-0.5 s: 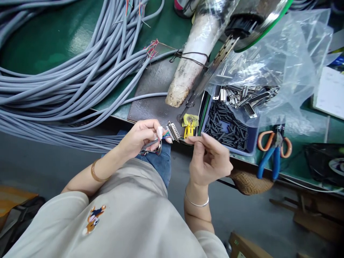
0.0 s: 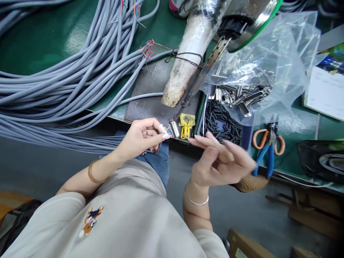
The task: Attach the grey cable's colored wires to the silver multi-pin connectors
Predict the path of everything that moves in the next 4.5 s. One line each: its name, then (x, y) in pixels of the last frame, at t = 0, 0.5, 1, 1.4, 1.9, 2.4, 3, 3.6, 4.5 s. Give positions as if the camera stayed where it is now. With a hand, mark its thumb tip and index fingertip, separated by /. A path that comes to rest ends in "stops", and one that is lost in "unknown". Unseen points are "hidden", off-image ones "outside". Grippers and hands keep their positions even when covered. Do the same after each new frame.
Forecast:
grey cable with colored wires: (158, 136) (157, 129) (157, 125) (157, 126) (158, 126) (157, 128) (153, 145) (149, 155) (153, 139)
silver multi-pin connector: (174, 129) (176, 121) (178, 116) (176, 118) (177, 117) (174, 120) (172, 132) (177, 141) (175, 129)
thin silver solder wire: hidden hidden hidden hidden hidden (194, 108) (195, 117) (197, 127) (207, 120)
left hand: (176, 140)/(162, 136) (169, 125)/(165, 127) (170, 119)/(168, 123) (168, 121)/(167, 125) (170, 122)/(170, 128) (166, 124)/(167, 130) (160, 138)/(164, 138) (162, 154)/(167, 151) (168, 139)/(161, 140)
right hand: (205, 146)/(223, 142) (178, 135)/(179, 140) (179, 129)/(181, 134) (177, 131)/(179, 136) (177, 129)/(179, 131) (173, 132)/(175, 135) unknown

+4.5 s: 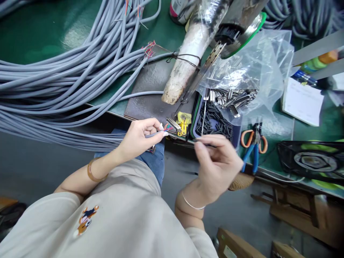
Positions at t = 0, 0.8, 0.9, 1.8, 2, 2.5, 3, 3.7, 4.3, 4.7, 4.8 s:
grey cable with colored wires: (153, 135) (152, 139) (150, 140) (154, 137) (153, 136) (155, 134) (159, 122) (167, 114) (168, 114) (167, 117) (167, 117)
silver multi-pin connector: (174, 125) (177, 128) (174, 127) (176, 132) (173, 130) (175, 127) (175, 115) (177, 113) (177, 111) (174, 114) (175, 114)
thin silver solder wire: (204, 117) (190, 119) (189, 119) hidden hidden hidden hidden hidden (186, 107) (186, 110) (186, 111)
left hand: (167, 135)/(161, 135) (163, 139)/(164, 137) (161, 139)/(166, 134) (169, 138)/(167, 141) (168, 136)/(165, 137) (168, 131)/(165, 136) (167, 118)/(166, 127) (170, 116)/(167, 124) (169, 117)/(168, 124) (168, 119)/(166, 128) (168, 119)/(166, 128)
right hand: (199, 138)/(198, 139) (171, 135)/(169, 141) (171, 136)/(170, 143) (179, 138)/(177, 130) (175, 141)/(172, 137) (180, 134)/(182, 134) (177, 127)/(178, 132) (176, 123)/(178, 124) (175, 121)/(176, 122) (173, 125)/(175, 130) (173, 125)/(176, 130)

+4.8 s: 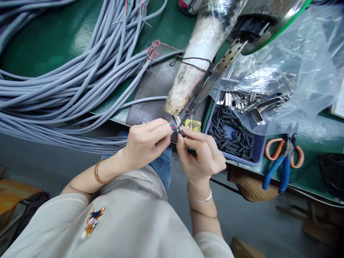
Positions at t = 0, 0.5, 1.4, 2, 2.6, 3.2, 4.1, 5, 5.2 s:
grey cable with colored wires: (169, 128) (163, 134) (150, 153) hidden hidden hidden hidden hidden hidden
silver multi-pin connector: (178, 125) (179, 121) (165, 151) hidden hidden hidden hidden hidden hidden
grey cable with colored wires: hidden hidden hidden (108, 75) (155, 151) (158, 146) (158, 145) (156, 146) (155, 148)
thin silver solder wire: (192, 120) hidden hidden (240, 155) (213, 132) (207, 122) (209, 116) stops
left hand: (170, 131)/(168, 140) (170, 127)/(169, 135) (160, 153)/(159, 155) (117, 86)/(105, 77) (167, 151)/(165, 150) (174, 151)/(169, 145) (173, 149)/(171, 146) (174, 150)/(170, 143) (175, 153)/(170, 144)
right hand: (177, 136)/(179, 143) (178, 131)/(180, 134) unknown

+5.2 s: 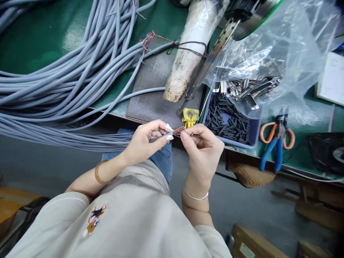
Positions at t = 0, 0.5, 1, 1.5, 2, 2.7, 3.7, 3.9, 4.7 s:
grey cable with colored wires: (157, 138) (159, 138) (158, 135) (166, 168) (152, 134) (160, 130) (161, 122) (162, 121) (162, 119)
silver multi-pin connector: hidden hidden hidden hidden hidden (209, 125) (183, 118) (184, 117) (185, 116)
left hand: (176, 140)/(171, 132) (178, 143)/(174, 133) (179, 139)/(167, 134) (179, 186)/(179, 188) (168, 137)/(158, 133) (178, 137)/(167, 131) (179, 123)/(169, 123) (178, 121)/(169, 122) (185, 118)/(169, 120)
right hand: (180, 132)/(180, 137) (178, 132)/(179, 137) (218, 136)/(211, 131) (246, 124)/(251, 131) (251, 99)/(253, 99) (212, 131)/(220, 141) (183, 130)/(185, 132) (183, 129)/(184, 131) (184, 128)/(184, 128)

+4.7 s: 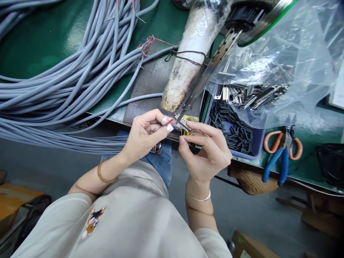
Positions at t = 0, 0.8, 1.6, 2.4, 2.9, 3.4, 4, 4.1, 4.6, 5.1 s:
grey cable with colored wires: (158, 128) (156, 130) (155, 132) (155, 133) (156, 131) (155, 134) (155, 145) stops
silver multi-pin connector: (183, 125) (180, 125) (178, 125) (176, 127) (177, 123) (177, 126) (176, 140) (176, 142) (173, 138) (175, 143)
left hand: (181, 129)/(165, 129) (174, 129)/(164, 131) (174, 130)/(164, 132) (173, 131)/(165, 132) (170, 126)/(167, 130) (170, 130)/(167, 133) (168, 150)/(171, 142) (167, 150)/(171, 142) (164, 146)/(167, 139) (171, 149)/(168, 142)
right hand: (181, 137)/(181, 138) (178, 135)/(180, 137) (177, 136)/(180, 139) (177, 137)/(180, 141) (175, 132)/(177, 135) (175, 137)/(178, 140) (207, 162)/(199, 148) (189, 153)/(188, 141) (173, 145)/(175, 149) (182, 147)/(182, 135)

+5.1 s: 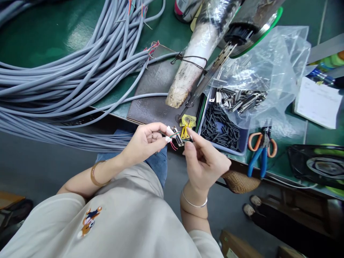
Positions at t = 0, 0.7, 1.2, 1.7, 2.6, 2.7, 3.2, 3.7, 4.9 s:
grey cable with colored wires: (158, 140) (158, 141) (162, 133) (161, 129) (161, 128) stops
silver multi-pin connector: (178, 137) (176, 134) (181, 130) (180, 122) (179, 120) (180, 120) (180, 119) (180, 121) (179, 118)
left hand: (175, 142)/(172, 137) (177, 143)/(173, 140) (180, 133)/(167, 132) (176, 127)/(171, 128) (177, 127)/(171, 127) (178, 126)/(171, 127) (174, 125)/(171, 126) (175, 128)/(172, 129) (177, 122)/(170, 124)
right hand: (184, 141)/(185, 130) (178, 143)/(178, 143) (184, 141)/(189, 142) (182, 134)/(184, 137) (181, 131)/(183, 136) (182, 131)/(185, 134) (181, 128)/(183, 131) (179, 131)/(183, 136) (179, 126)/(182, 131)

